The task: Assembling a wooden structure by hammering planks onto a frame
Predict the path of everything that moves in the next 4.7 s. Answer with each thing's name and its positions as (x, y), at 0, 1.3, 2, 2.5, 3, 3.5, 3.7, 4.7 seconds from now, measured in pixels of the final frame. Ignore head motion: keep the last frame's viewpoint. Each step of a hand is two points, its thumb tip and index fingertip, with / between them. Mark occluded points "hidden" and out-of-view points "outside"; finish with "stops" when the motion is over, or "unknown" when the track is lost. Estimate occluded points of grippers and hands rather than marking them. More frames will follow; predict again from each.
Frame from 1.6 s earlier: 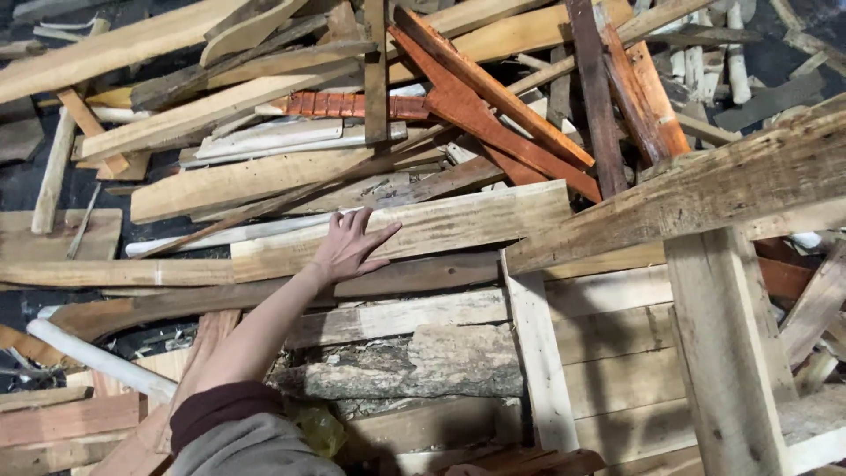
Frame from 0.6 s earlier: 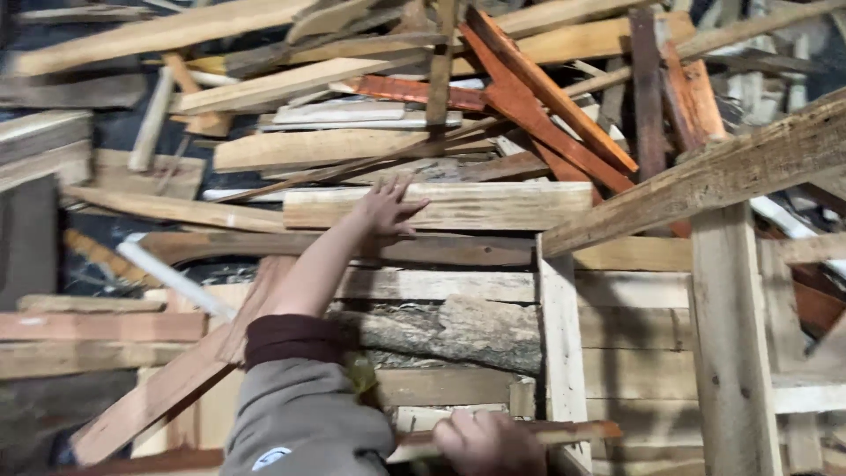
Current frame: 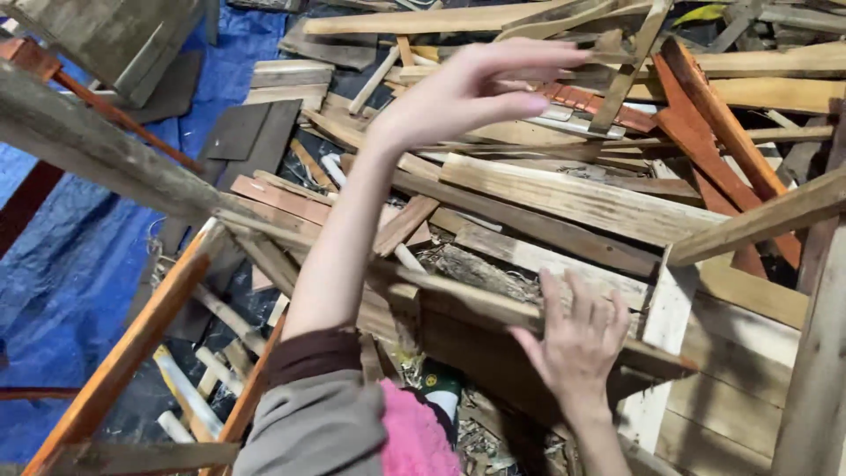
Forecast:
slatted wooden table with orange legs: (443, 331) (421, 281) (406, 283) (418, 279) (431, 275) (420, 254) (417, 251) (444, 259)
left hand: (550, 102)/(584, 59) (307, 329)/(321, 328) (303, 323)/(310, 319) (314, 305)/(318, 300) (338, 316)/(338, 309) (325, 309)/(323, 308) (327, 301)/(327, 297) outside/(824, 473)
right hand: (503, 315)/(549, 265) (493, 435)/(522, 458) (512, 431)/(505, 434) (534, 426)/(532, 426) (550, 429)/(544, 423) (543, 416)/(537, 410) (538, 401)/(529, 396) outside

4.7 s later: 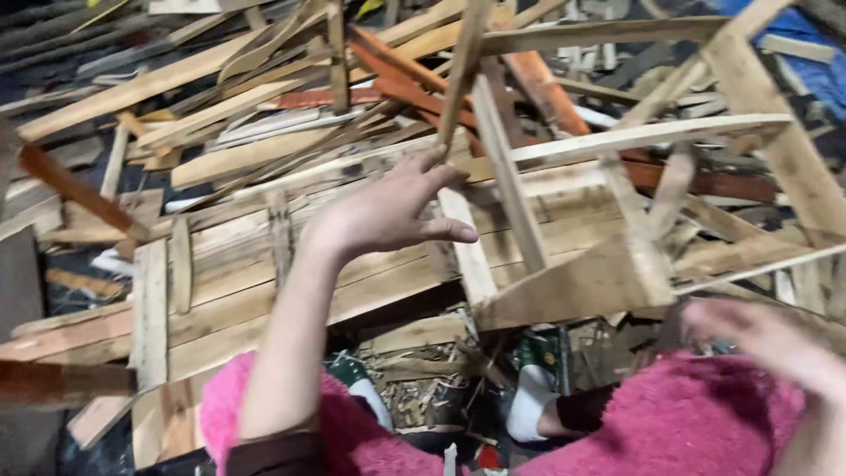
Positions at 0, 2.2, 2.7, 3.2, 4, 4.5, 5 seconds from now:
pale wooden chair frame: (568, 198) (563, 209) (588, 213) (583, 204) (556, 196) (576, 192) (579, 190)
left hand: (475, 236)/(465, 184) (489, 230)/(500, 214) (473, 225)/(498, 254) (513, 233)/(536, 255) (505, 237)/(530, 259) (506, 213)/(537, 244) (493, 229)/(500, 245)
right hand: (700, 318)/(693, 313) (797, 196)/(785, 193) unknown

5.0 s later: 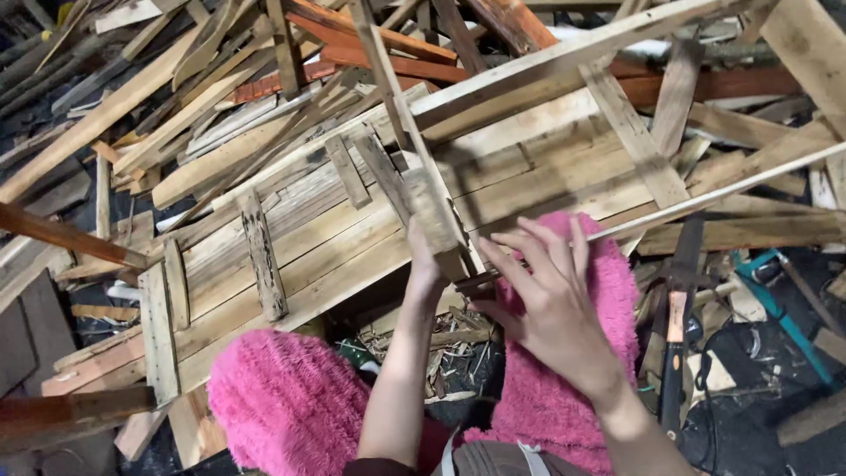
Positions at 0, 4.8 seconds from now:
slatted wooden table with orange legs: (264, 262) (240, 269)
left hand: (435, 202)/(448, 216) (325, 306)/(319, 313)

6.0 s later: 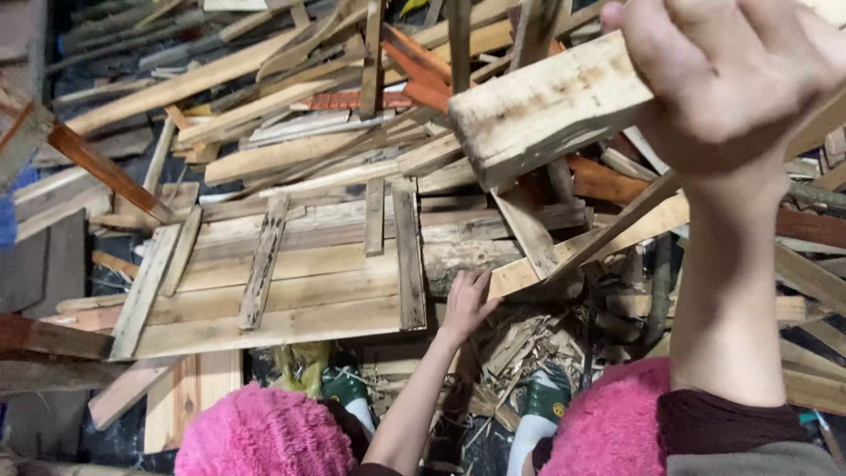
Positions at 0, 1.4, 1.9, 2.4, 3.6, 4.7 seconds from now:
pale wooden chair frame: (621, 152) (569, 148) (556, 128) (557, 162) (547, 131) (547, 131)
left hand: (498, 299)/(487, 270) (495, 264)/(504, 229) (494, 257)/(515, 226) (500, 271)/(516, 228) (310, 350)/(305, 351) (477, 317)/(483, 313)

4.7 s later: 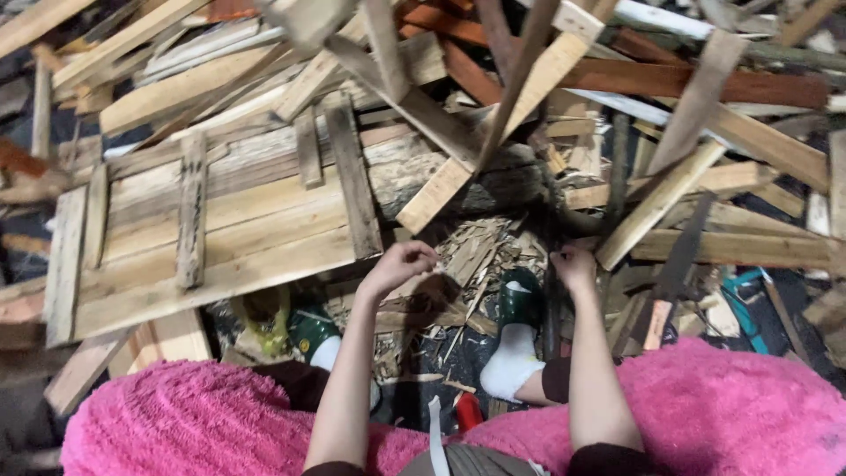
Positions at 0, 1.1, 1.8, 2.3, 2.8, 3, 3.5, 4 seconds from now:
claw hammer: hidden (722, 260) (520, 213) (474, 170) (472, 160) (480, 157) (486, 152) (478, 150)
left hand: (429, 269)/(435, 263) (471, 190)/(468, 188) (460, 165)/(456, 157) (478, 164)/(473, 163) (476, 167)/(470, 166) (477, 165)/(473, 165) (477, 166)/(473, 165) (452, 136)/(426, 129)
right hand: (557, 257)/(561, 258) (702, 270)/(723, 276) (507, 230)/(503, 237) (465, 187)/(469, 184) (466, 172)/(469, 168) (469, 174)/(474, 167) (477, 168)/(479, 165) (468, 165)/(474, 166)

